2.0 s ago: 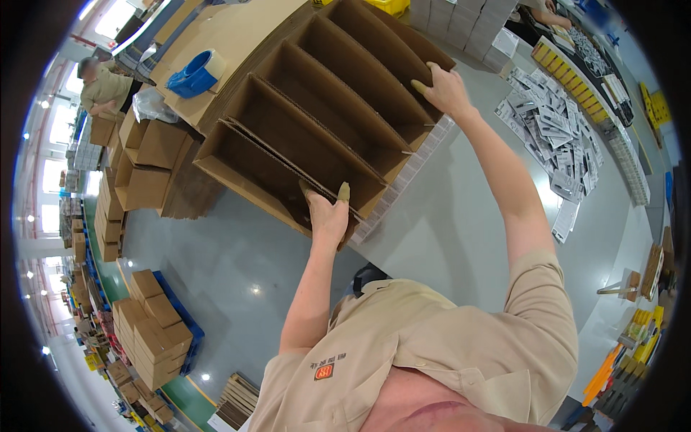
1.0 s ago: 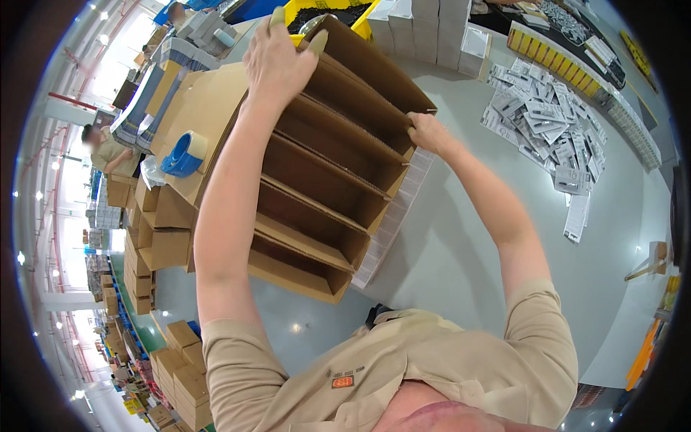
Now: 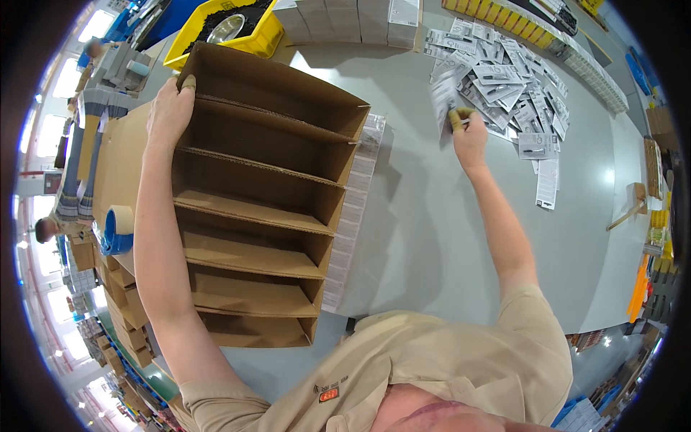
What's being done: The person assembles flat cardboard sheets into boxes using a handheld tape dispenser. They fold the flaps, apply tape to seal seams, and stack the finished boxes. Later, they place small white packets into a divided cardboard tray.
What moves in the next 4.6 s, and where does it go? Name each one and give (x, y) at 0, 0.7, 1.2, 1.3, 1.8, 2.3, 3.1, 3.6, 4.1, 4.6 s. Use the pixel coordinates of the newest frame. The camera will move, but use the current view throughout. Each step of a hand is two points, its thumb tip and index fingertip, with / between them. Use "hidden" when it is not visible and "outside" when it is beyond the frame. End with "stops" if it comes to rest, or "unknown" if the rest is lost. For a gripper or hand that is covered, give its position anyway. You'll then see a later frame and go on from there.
open brown cardboard box: (275, 95) (275, 95) (275, 95) (275, 95) (275, 95) (268, 82) (277, 64) (273, 77) (267, 85) (280, 69)
white glue blister card: (445, 99) (304, 125) (312, 107) (311, 104) (340, 112) hidden hidden hidden hidden hidden
left hand: (189, 78)/(180, 81) (186, 87)/(178, 90) (186, 80)/(180, 81) (188, 76)/(181, 79) (190, 81)/(180, 83) (187, 82)/(175, 78) (198, 72)/(180, 72) (190, 82)/(175, 73) (189, 83)/(175, 75) (274, 36)/outside
right hand: (450, 114)/(458, 112) (403, 136)/(404, 147) (338, 115)/(342, 117) (336, 107)/(337, 107) (351, 81)/(362, 78) (353, 83)/(360, 88) (336, 48)/(345, 51) (316, 41)/(322, 44) (320, 61)/(332, 66) (464, 120)/(476, 103)

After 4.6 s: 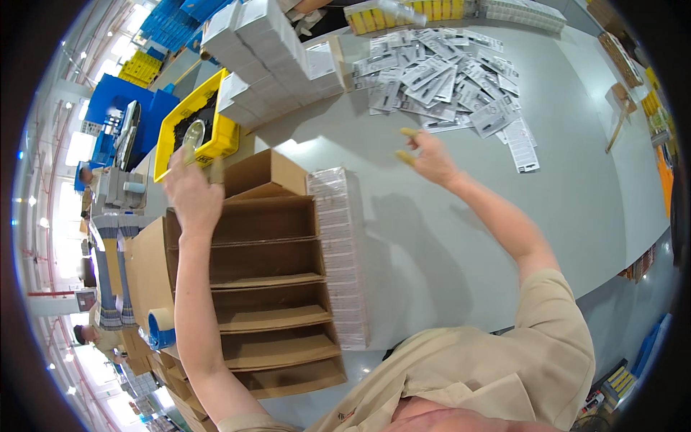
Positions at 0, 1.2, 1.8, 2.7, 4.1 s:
pile of white glue blister cards: (443, 81) (415, 110) (386, 119) (386, 143) (386, 143)
white glue blister card: hidden hidden hidden (218, 181) (243, 179)
left hand: (216, 165)/(190, 144) (392, 62)/(380, 55) (320, 81)/(312, 72) (206, 165)/(212, 162) (229, 189)/(231, 185)
right hand: (397, 152)/(402, 130) (413, 44)/(426, 42) (364, 49)/(383, 44) (208, 146)/(214, 148) (247, 172)/(256, 167)

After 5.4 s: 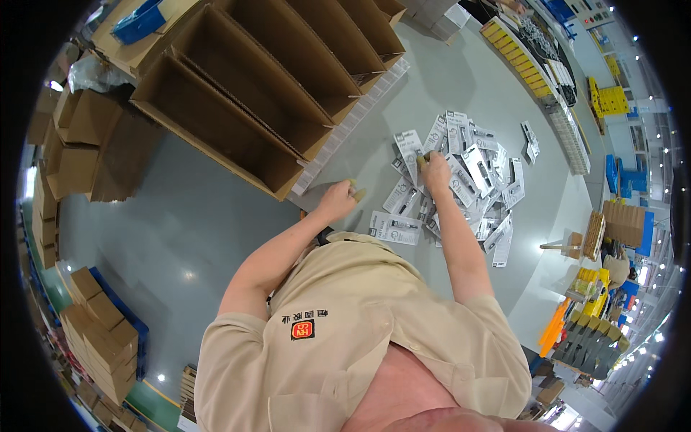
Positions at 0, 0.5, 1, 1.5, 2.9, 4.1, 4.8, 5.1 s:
white glue blister card: (411, 154) (395, 188) (328, 103) stops
white glue blister card: (395, 228) (395, 228) (395, 228) (388, 223) (299, 134) stops
white glue blister card: hidden hidden hidden hidden hidden (363, 199) (271, 166) (271, 166)
left hand: (358, 196)/(352, 188) (382, 190)/(383, 186) (362, 212)/(352, 204) (383, 211)/(378, 200) (314, 203)/(314, 192) (307, 188)/(307, 177) (295, 202)/(295, 194) (324, 185)/(321, 182)
right hand: (419, 158)/(427, 160) (413, 178)/(418, 161) (357, 109)/(358, 111) (410, 220)/(416, 211) (329, 162)/(336, 154) (349, 190)/(353, 184) (293, 179)/(299, 176) (368, 170)/(379, 178)

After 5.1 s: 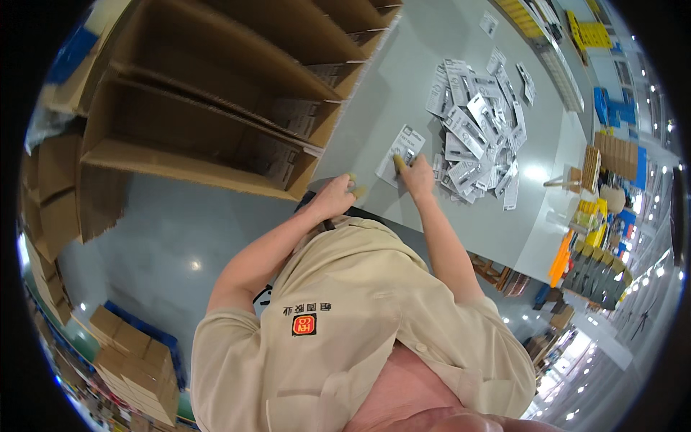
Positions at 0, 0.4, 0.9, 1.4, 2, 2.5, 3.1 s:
white glue blister card: (401, 154) (416, 186) (461, 194) hidden hidden hidden hidden
white glue blister card: hidden hidden (485, 170) (457, 175) (445, 202) (440, 204) (449, 203)
white glue blister card: hidden hidden hidden hidden (445, 166) (428, 186) (431, 195)
white glue blister card: hidden (480, 144) (480, 144) (472, 123) (460, 72) stops
left hand: (360, 190)/(351, 181) (431, 174)/(438, 170) (489, 157)/(486, 150) (459, 157)/(461, 148) (451, 152)/(452, 155) (440, 146)/(442, 151) (446, 159)/(445, 151)
right hand: (402, 158)/(414, 165) (451, 182)/(460, 166) (496, 174)/(495, 171) (491, 137)/(493, 130) (486, 166)/(481, 155) (454, 175)/(448, 167) (485, 150)/(486, 144)

